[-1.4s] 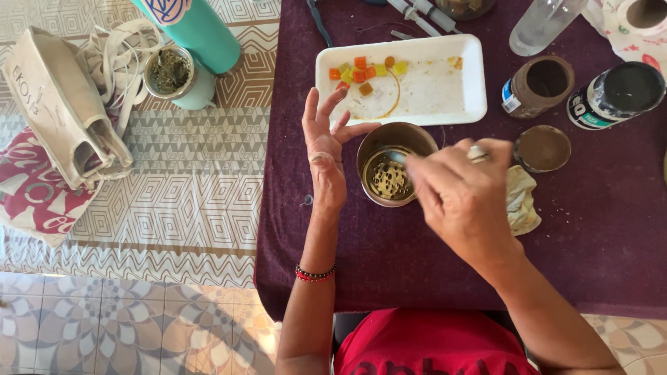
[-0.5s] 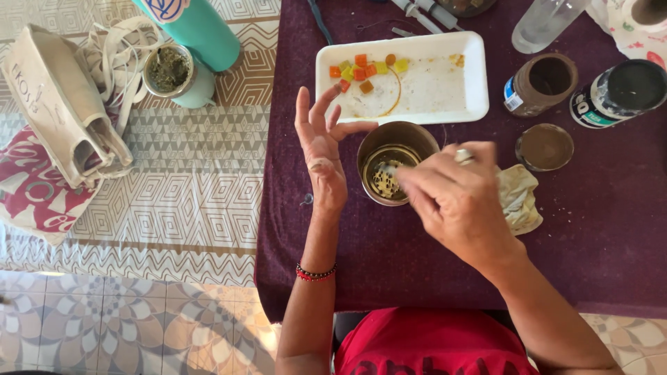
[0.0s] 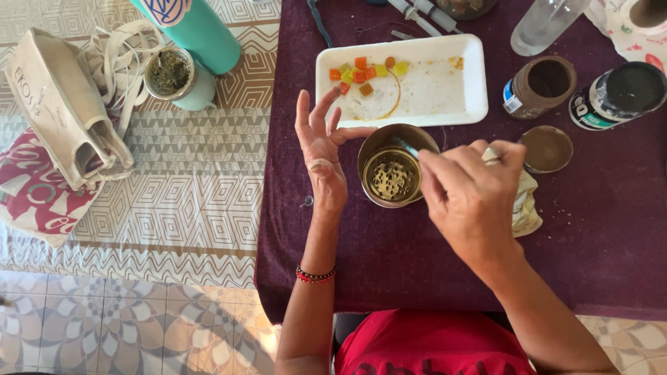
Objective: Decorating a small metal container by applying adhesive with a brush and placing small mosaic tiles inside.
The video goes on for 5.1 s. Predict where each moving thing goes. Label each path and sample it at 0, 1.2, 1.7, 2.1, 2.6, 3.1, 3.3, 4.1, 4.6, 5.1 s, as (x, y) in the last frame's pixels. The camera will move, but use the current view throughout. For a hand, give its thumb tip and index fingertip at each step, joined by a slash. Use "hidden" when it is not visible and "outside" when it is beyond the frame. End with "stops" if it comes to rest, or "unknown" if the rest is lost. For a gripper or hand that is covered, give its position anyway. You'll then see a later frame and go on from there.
small teal-handled paintbrush: (419, 154) (455, 165) (401, 159) (400, 162) (427, 162) (439, 146) (471, 149) (444, 144) (447, 149) (429, 153)
brown metal tin with gold interior: (398, 166) (398, 167) (393, 168) (393, 168) (398, 166) (428, 154) (432, 153) (429, 151) (416, 166) (416, 166)
left hand: (314, 170)/(303, 94) (315, 172)/(312, 92) (306, 167)/(296, 93) (311, 170)/(291, 93) (323, 165)/(294, 93) (350, 200)/(300, 131) (377, 250)/(299, 163) (342, 143)/(322, 70) (357, 217)/(283, 132) (339, 172)/(311, 80)
right hand: (422, 155)/(418, 158) (470, 168)/(481, 161) (408, 161)/(388, 159) (384, 162)/(410, 157) (432, 168)/(431, 165) (440, 145)/(440, 141) (483, 147)/(483, 143) (445, 144)/(437, 142) (451, 153)/(454, 151) (436, 166)/(425, 157)

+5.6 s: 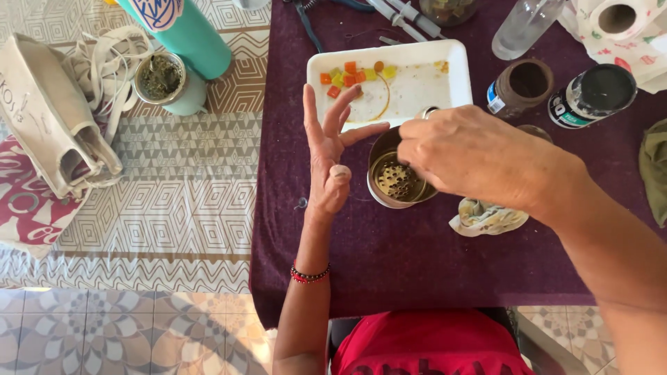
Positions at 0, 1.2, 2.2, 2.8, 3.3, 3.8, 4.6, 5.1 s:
small teal-handled paintbrush: (404, 156) (421, 141) (423, 158) (434, 162) (426, 168) (425, 147) (416, 144) (418, 140)
left hand: (340, 175)/(306, 90) (334, 181)/(285, 90) (353, 191)/(291, 91) (360, 199)/(286, 94) (367, 198)/(280, 98) (369, 198)/(281, 102) (369, 196)/(282, 102) (360, 186)/(287, 103)
right hand: (420, 155)/(428, 165) (425, 143)/(424, 137) (431, 170)/(428, 167) (439, 176)/(437, 177) (431, 180)/(432, 178) (430, 149)/(427, 147) (423, 145)/(419, 150) (425, 135)/(426, 146)

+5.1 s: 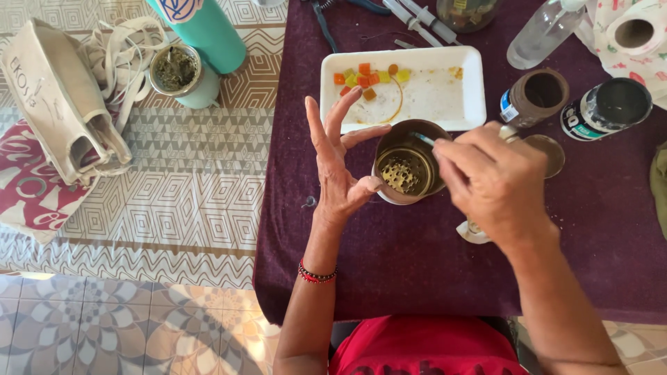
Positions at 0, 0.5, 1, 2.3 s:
small teal-handled paintbrush: (432, 144) (418, 172) (416, 168) (439, 153)
right hand: (440, 140)/(441, 150) (421, 170)/(412, 173) (425, 169)/(414, 172) (451, 155)/(448, 166)

